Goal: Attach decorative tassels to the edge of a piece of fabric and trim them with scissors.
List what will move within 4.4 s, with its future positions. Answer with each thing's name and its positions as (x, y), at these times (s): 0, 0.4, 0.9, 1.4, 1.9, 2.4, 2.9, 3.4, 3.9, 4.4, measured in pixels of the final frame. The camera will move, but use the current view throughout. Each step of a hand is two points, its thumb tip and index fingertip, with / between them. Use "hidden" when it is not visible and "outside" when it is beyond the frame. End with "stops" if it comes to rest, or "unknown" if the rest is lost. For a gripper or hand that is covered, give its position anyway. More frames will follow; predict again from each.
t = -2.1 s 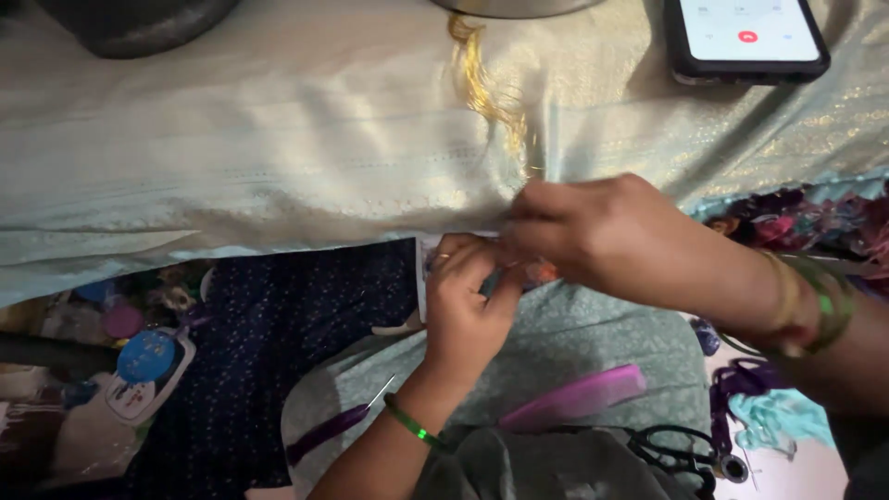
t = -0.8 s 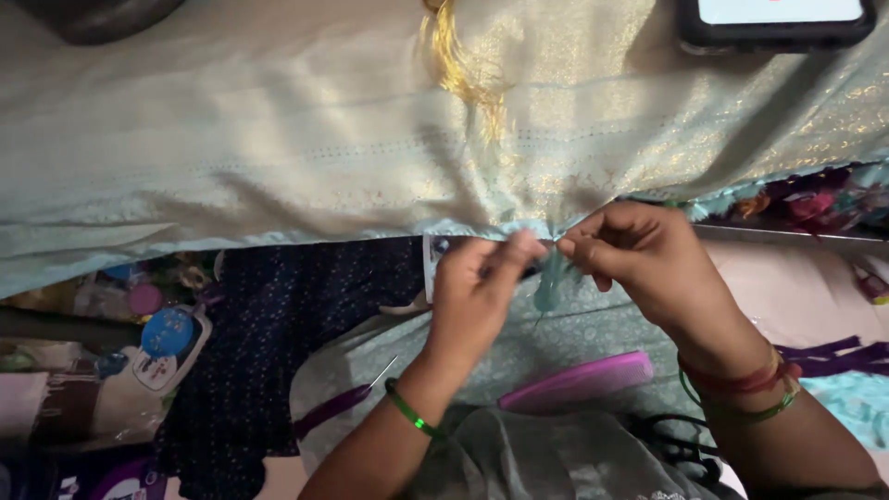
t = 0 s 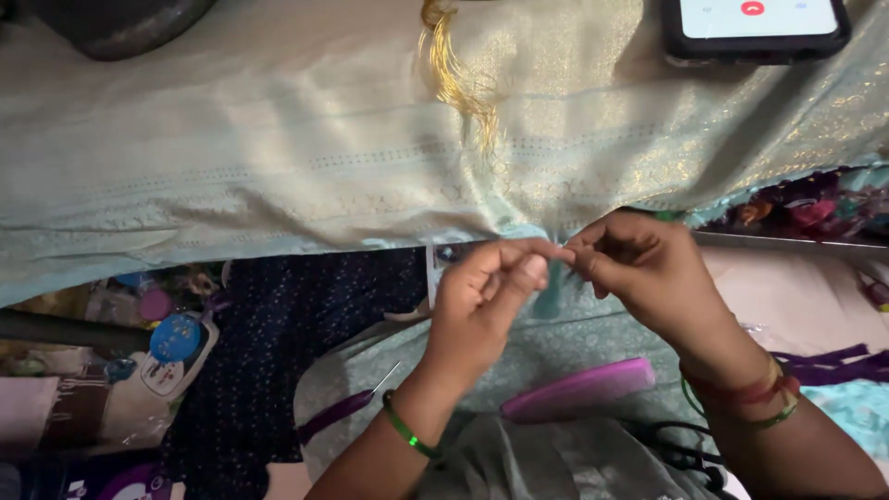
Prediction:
left hand: (534, 265)/(541, 260) (534, 260)/(526, 254) (558, 279)/(557, 270) (544, 274)/(545, 270) (548, 282)/(542, 274) (562, 297)/(559, 289) (554, 282)/(596, 257) (524, 280)/(540, 257) (529, 251)/(526, 258) (563, 277)/(560, 268)
right hand: (573, 257)/(570, 257) (572, 264)/(575, 260) (582, 277)/(578, 260) (580, 271)/(561, 245) (573, 281)/(566, 259) (596, 242)/(606, 235) (590, 277)/(594, 259) (583, 275)/(583, 259) (603, 278)/(567, 267) (586, 295)/(582, 274)

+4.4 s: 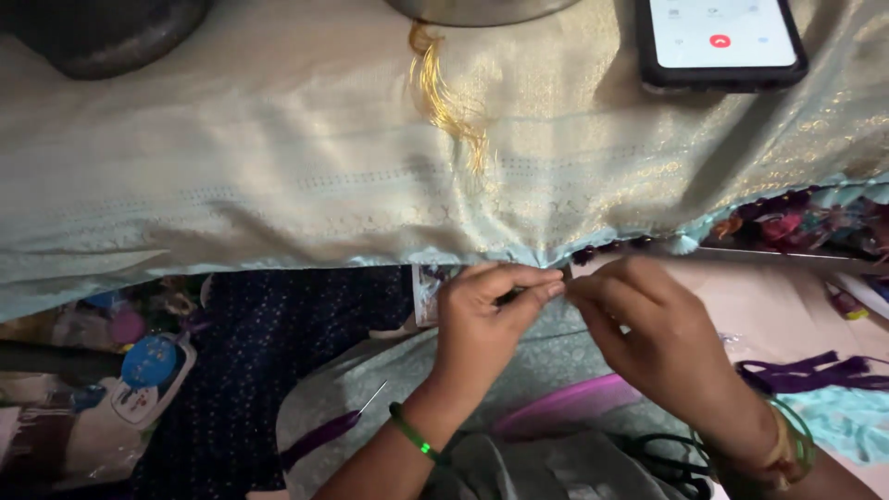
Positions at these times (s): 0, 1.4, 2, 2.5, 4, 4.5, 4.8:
black-handled scissors: (658, 457) (658, 457) (658, 457) (658, 457) (678, 390) (690, 378) (744, 351)
light blue tassel thread bundle: hidden (542, 325) (548, 298) (543, 277) (536, 275) (533, 285) (525, 294)
left hand: (554, 287)/(550, 278) (552, 300)/(546, 294) (530, 282)/(524, 290) (539, 301)/(533, 295) (522, 290)/(517, 289) (514, 288)/(513, 276) (538, 259)/(546, 264)
right hand: (577, 304)/(573, 283) (590, 297)/(588, 277) (602, 289)/(609, 290) (570, 331)/(557, 319) (706, 463)/(720, 439) (726, 452)/(731, 428) (781, 423)/(781, 395)

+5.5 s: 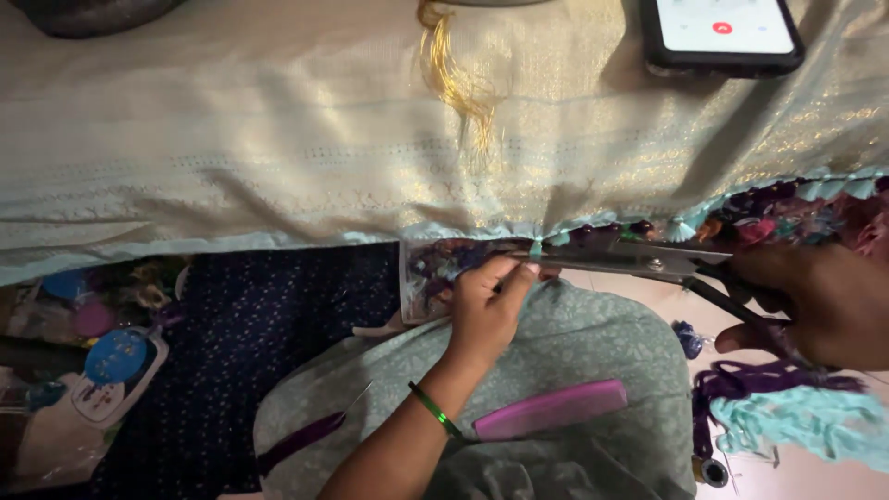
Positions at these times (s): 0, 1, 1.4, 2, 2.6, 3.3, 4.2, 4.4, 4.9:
black-handled scissors: (681, 269) hidden hidden (616, 408) stops
smartphone in black case: (721, 26) (721, 26) (721, 26) (721, 26) (721, 26) (721, 26) (721, 23) (791, 36) hidden
light blue tassel thread bundle: (536, 251) (517, 298) (502, 321) (587, 284) hidden hidden (525, 310) (518, 321) (531, 304)
left hand: (533, 265)/(542, 262) (514, 307)/(534, 311) (477, 291)/(494, 296) (577, 266)/(585, 283) (517, 263)/(531, 276) (531, 281)/(539, 279) (530, 271)/(501, 319) (526, 274)/(507, 319) (530, 276)/(542, 268)
right hand: (720, 349)/(730, 289) (629, 450)/(594, 426) (538, 359)/(527, 335) (715, 300)/(719, 286) (569, 294)/(562, 292) (562, 290)/(554, 288) (639, 117)/(820, 20) (725, 126)/(851, 56) (784, 173)/(758, 164)

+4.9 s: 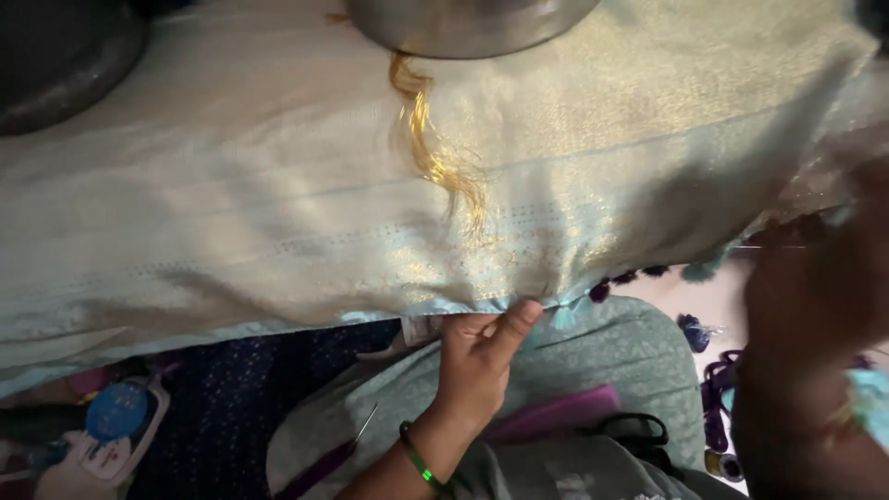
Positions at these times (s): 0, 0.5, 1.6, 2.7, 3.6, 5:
pink comb: (556, 415) (556, 415) (556, 415) (556, 415) (556, 415) (608, 346)
light blue tassel thread bundle: (532, 337) hidden (629, 247) (528, 301) (542, 312) (539, 302)
left hand: (528, 309)/(539, 297) (532, 299)/(546, 296) (528, 282)/(559, 300) (520, 293)/(527, 289) (544, 264)/(546, 260) (539, 278)/(555, 289)
right hand: (789, 192)/(758, 180) (579, 312)/(574, 312) (834, 179)/(783, 199) (550, 289)/(545, 281) (584, 345)/(576, 332) (662, 338)/(644, 320)

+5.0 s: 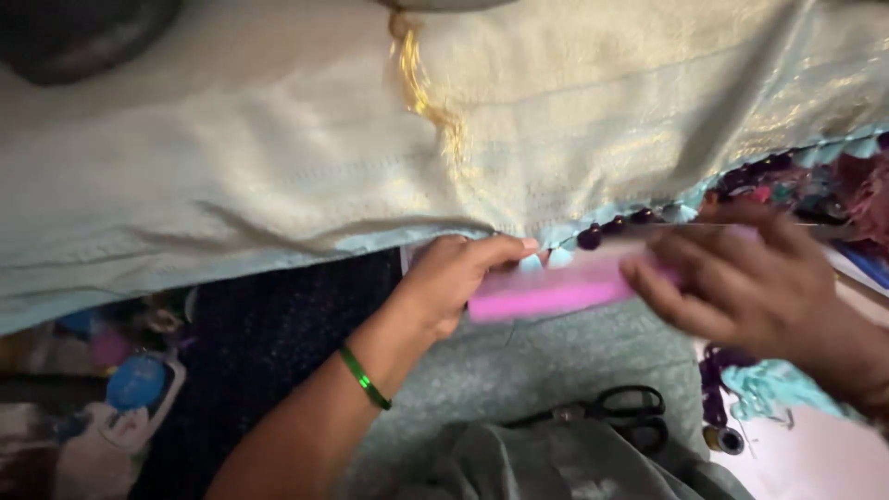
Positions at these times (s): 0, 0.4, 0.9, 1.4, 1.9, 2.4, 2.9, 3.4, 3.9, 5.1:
pink comb: (583, 286) (587, 292) (570, 347) (549, 381) stops
light blue tassel thread bundle: (529, 264) (523, 270) (512, 286) (531, 256) (541, 278) (552, 290) (520, 293) (526, 268) hidden hidden
left hand: (528, 238)/(545, 254) (523, 239)/(534, 251) (518, 242)/(533, 253) (527, 272)/(534, 269) (532, 239)/(537, 264) (527, 262)/(539, 261) (520, 266)/(537, 263) (521, 262)/(539, 263) (525, 258)/(529, 260) (530, 271)/(536, 269)
right hand: (643, 298)/(624, 277) (644, 284)/(623, 266) (615, 331)/(600, 320) (552, 251)/(533, 252) (556, 272)/(530, 288) (574, 289)/(541, 309) (524, 336)/(515, 360) (552, 280)/(539, 258) (531, 280)/(533, 286) (513, 231)/(527, 203)

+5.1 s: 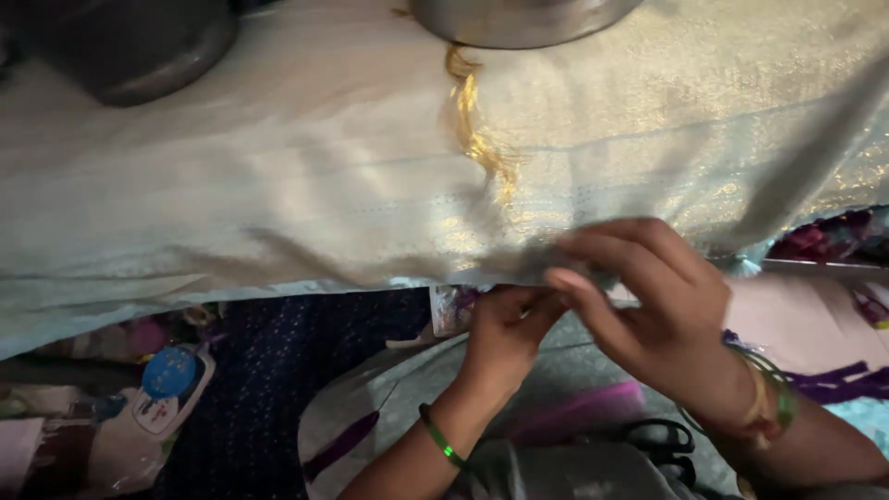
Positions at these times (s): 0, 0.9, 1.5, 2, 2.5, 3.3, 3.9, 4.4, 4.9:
left hand: (564, 299)/(570, 297) (547, 282)/(564, 288) (565, 294)/(578, 287) (560, 279)/(571, 283) (542, 305)/(548, 293) (541, 300)/(542, 294) (534, 301)/(528, 288) (536, 294)/(532, 286) (523, 300)/(519, 290)
right hand: (558, 267)/(576, 240) (854, 338)/(811, 337) (584, 370)/(554, 315) (601, 363)/(590, 343) (548, 296)/(511, 283) (556, 313)/(544, 270) (575, 313)/(533, 299) (558, 308)/(544, 277) (538, 302)/(508, 276)

